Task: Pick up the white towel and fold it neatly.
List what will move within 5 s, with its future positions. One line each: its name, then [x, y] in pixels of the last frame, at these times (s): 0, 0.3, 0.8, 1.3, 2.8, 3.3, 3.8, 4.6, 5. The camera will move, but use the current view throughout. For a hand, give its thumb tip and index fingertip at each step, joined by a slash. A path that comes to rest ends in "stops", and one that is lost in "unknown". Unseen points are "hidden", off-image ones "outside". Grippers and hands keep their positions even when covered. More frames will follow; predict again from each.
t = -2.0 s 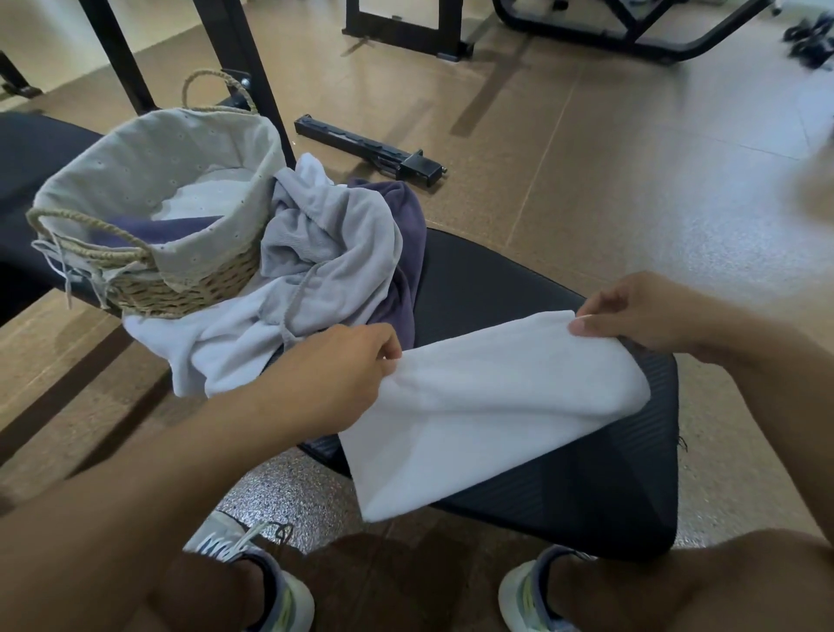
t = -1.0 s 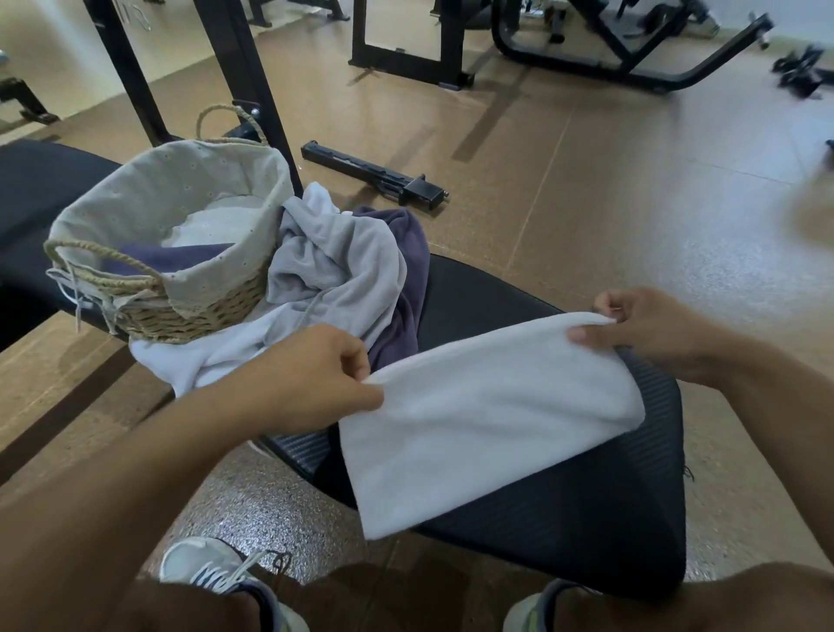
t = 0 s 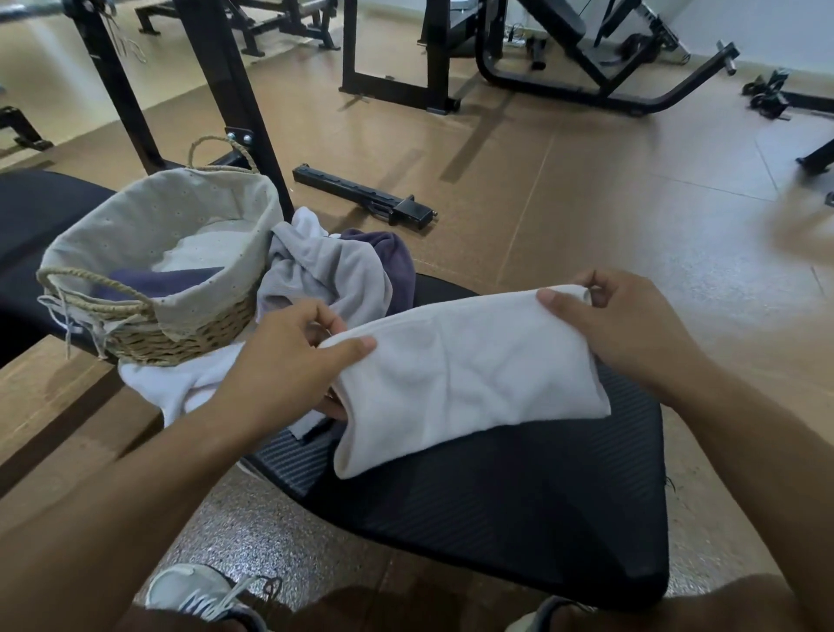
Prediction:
white towel: [467, 367] [450, 402] [430, 423] [431, 417] [465, 439] [454, 381] [457, 410] [463, 409] [456, 397]
left hand: [373, 340]/[347, 345] [411, 367]/[391, 359] [410, 371]/[404, 347] [405, 370]/[415, 340] [450, 424]/[435, 405] [444, 387]/[440, 358] [452, 416]/[434, 376] [465, 423]/[439, 382] [444, 383]/[435, 375]
right hand: [542, 288]/[561, 304] [438, 340]/[468, 341] [419, 377]/[430, 354] [426, 399]/[431, 345] [507, 421]/[501, 369] [487, 406]/[489, 345] [503, 366]/[487, 367] [514, 362]/[518, 366] [498, 463]/[461, 328]

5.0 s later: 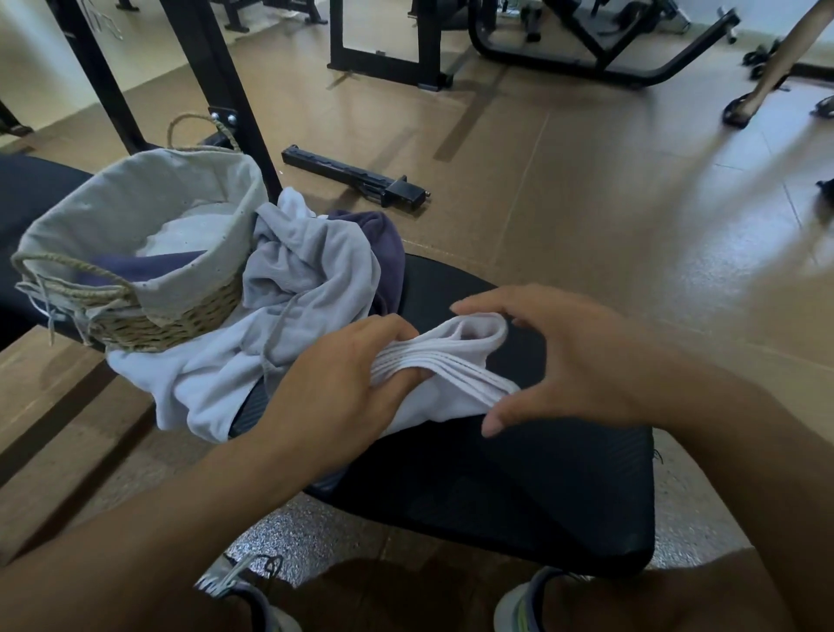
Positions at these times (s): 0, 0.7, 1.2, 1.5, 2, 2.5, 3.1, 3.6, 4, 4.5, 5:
white towel: [443, 374] [459, 397] [438, 378] [457, 396] [487, 429] [488, 427] [471, 418] [451, 383] [459, 370] [461, 386] [462, 390]
left hand: [430, 360]/[422, 353] [424, 425]/[422, 356] [437, 383]/[416, 340] [440, 360]/[410, 342] [434, 400]/[404, 376] [507, 515]/[501, 407] [451, 381]/[445, 315] [409, 370]/[402, 337] [409, 398]/[425, 332] [388, 350]/[423, 328] [456, 403]/[422, 365]
right hand: [484, 437]/[447, 305] [477, 362]/[489, 325] [484, 408]/[476, 356] [487, 370]/[478, 340] [471, 323]/[479, 292] [507, 415]/[515, 378] [493, 395]/[502, 364] [490, 371]/[473, 342] [488, 366]/[495, 336] [481, 401]/[488, 363] [495, 423]/[464, 344]

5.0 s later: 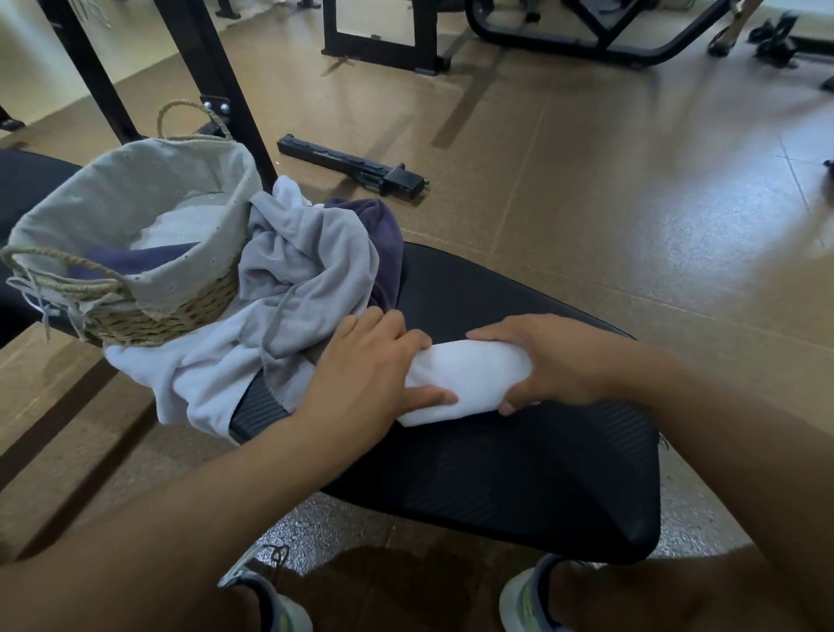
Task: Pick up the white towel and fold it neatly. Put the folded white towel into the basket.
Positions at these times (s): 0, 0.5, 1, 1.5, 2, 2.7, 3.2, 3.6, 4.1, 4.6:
white towel: [463, 379] [466, 362] [428, 371] [406, 380] [383, 391] [304, 272] [127, 174] [146, 210] [164, 237] [140, 230]
left hand: [456, 393]/[421, 355] [468, 399]/[407, 370] [421, 330]/[398, 290] [384, 328]/[381, 305] [350, 365]/[369, 306] [233, 225]/[234, 202] [60, 270]/[40, 205] [48, 263]/[18, 197] [69, 267]/[37, 208] [84, 265]/[9, 197]
right hand: [497, 412]/[464, 333] [491, 366]/[473, 292] [421, 342]/[429, 253] [390, 346]/[384, 306] [363, 378]/[376, 347] [291, 243]/[287, 211] [95, 129]/[92, 124] [114, 173]/[130, 182] [154, 203]/[170, 212] [138, 259]/[155, 217]

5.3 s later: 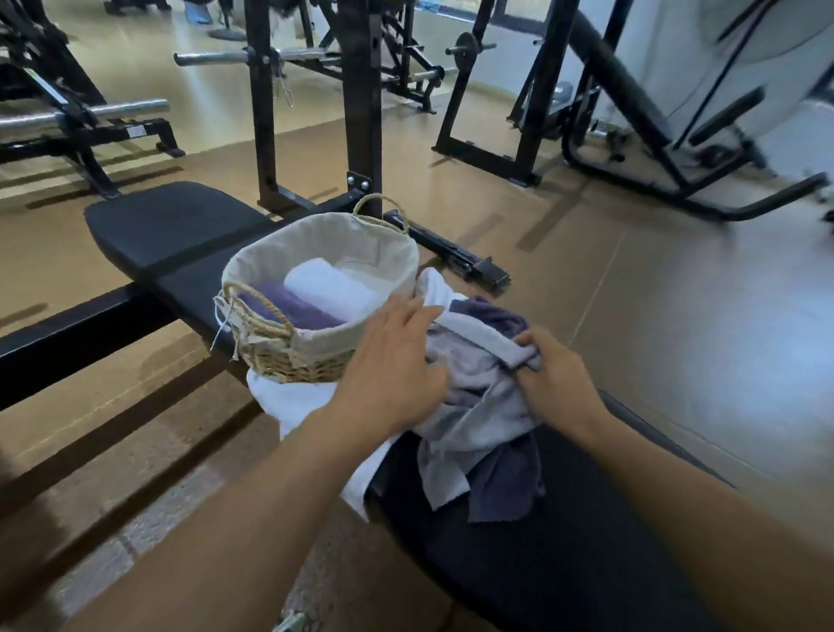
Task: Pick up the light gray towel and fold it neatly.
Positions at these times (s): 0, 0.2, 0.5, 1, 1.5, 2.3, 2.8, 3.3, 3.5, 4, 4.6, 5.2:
light gray towel: [472, 388] [519, 384] [595, 458] [551, 475] [588, 469] [578, 466] [604, 464] [595, 477] [598, 485] [625, 484] [637, 496] [636, 502]
left hand: [441, 356]/[440, 299] [479, 371]/[465, 308] [531, 368]/[517, 330] [515, 414]/[499, 406] [498, 438]/[475, 443] [479, 453]/[454, 439] [569, 410]/[559, 407] [585, 451]/[594, 455] [584, 448]/[573, 442] [613, 459]/[603, 444] [616, 458]/[611, 444] [603, 460]/[632, 438]
right hand: [520, 368]/[512, 359] [581, 361]/[579, 353] [648, 373]/[641, 382] [580, 469]/[605, 479] [663, 418]/[647, 419] [645, 486]/[668, 482] [639, 445]/[635, 444] [594, 498]/[574, 447] [587, 499]/[567, 444] [643, 469]/[648, 475] [641, 466]/[623, 459] [628, 464]/[621, 462]

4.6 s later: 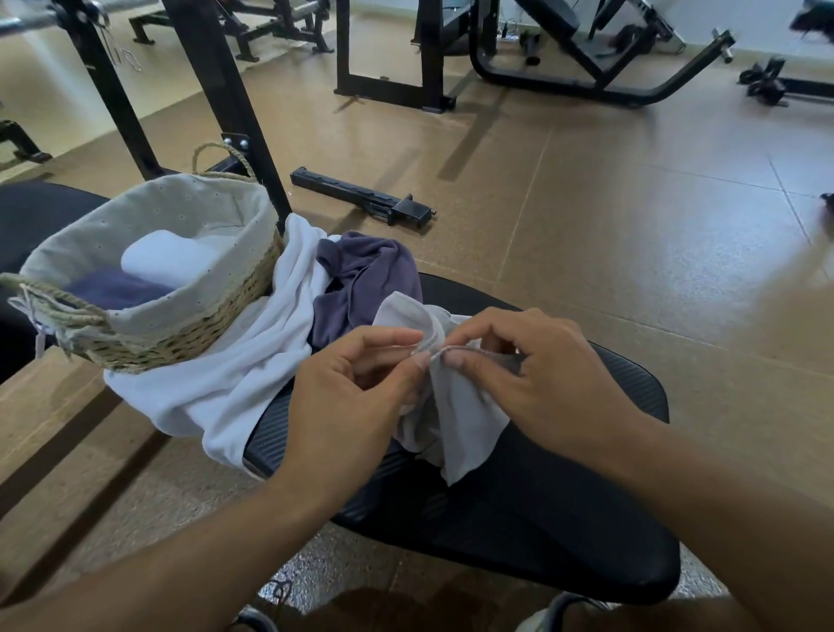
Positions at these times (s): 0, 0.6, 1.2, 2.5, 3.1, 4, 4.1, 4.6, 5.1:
light gray towel: [450, 388] [449, 394] [452, 398] [453, 398] [443, 403] [420, 420] [423, 422] [425, 430] [423, 433]
left hand: [431, 356]/[425, 343] [424, 362]/[437, 331] [444, 379]/[430, 342] [457, 390]/[445, 368] [450, 411]/[444, 404] [333, 286]/[325, 299] [345, 295]/[332, 305] [360, 333]/[348, 342] [347, 323]/[337, 333]
right hand: [452, 357]/[444, 355] [444, 359]/[443, 359] [447, 355]/[437, 358] [452, 394]/[466, 385] [426, 415]/[476, 411] [493, 359]/[493, 346] [487, 381]/[484, 377] [496, 411]/[471, 405] [498, 399]/[514, 398]

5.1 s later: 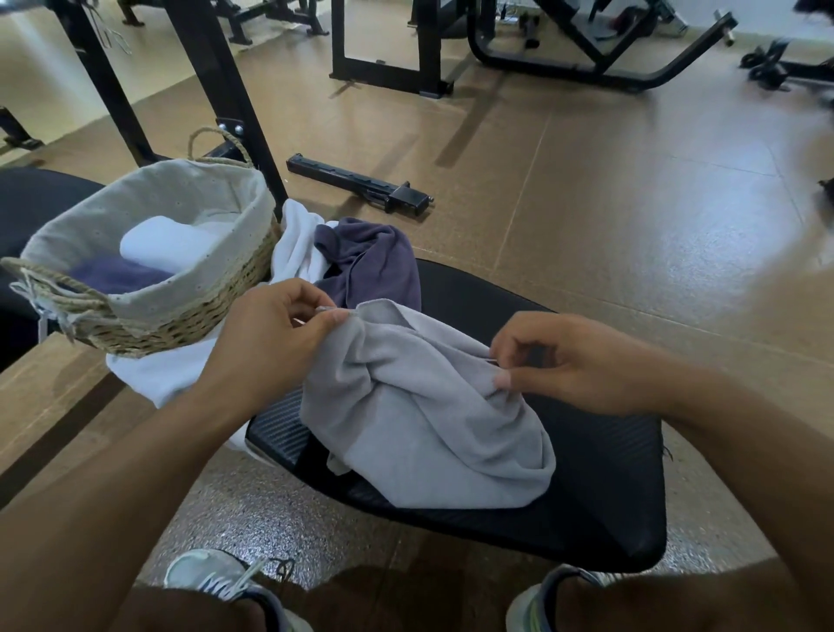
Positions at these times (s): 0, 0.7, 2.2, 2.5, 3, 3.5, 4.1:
light gray towel: [420, 412] [439, 398] [454, 382] [451, 384] [449, 439] [436, 518] [459, 432]
left hand: [345, 306]/[335, 316] [345, 290]/[334, 294] [322, 271]/[329, 300] [312, 267]/[322, 302] [384, 370]/[367, 402] [357, 334]/[356, 363] [339, 307]/[334, 324]
right hand: [492, 378]/[508, 378] [558, 357]/[581, 343] [580, 285]/[571, 296] [585, 273]/[578, 313] [492, 402]/[519, 434] [513, 349]/[534, 389] [555, 297]/[569, 322]

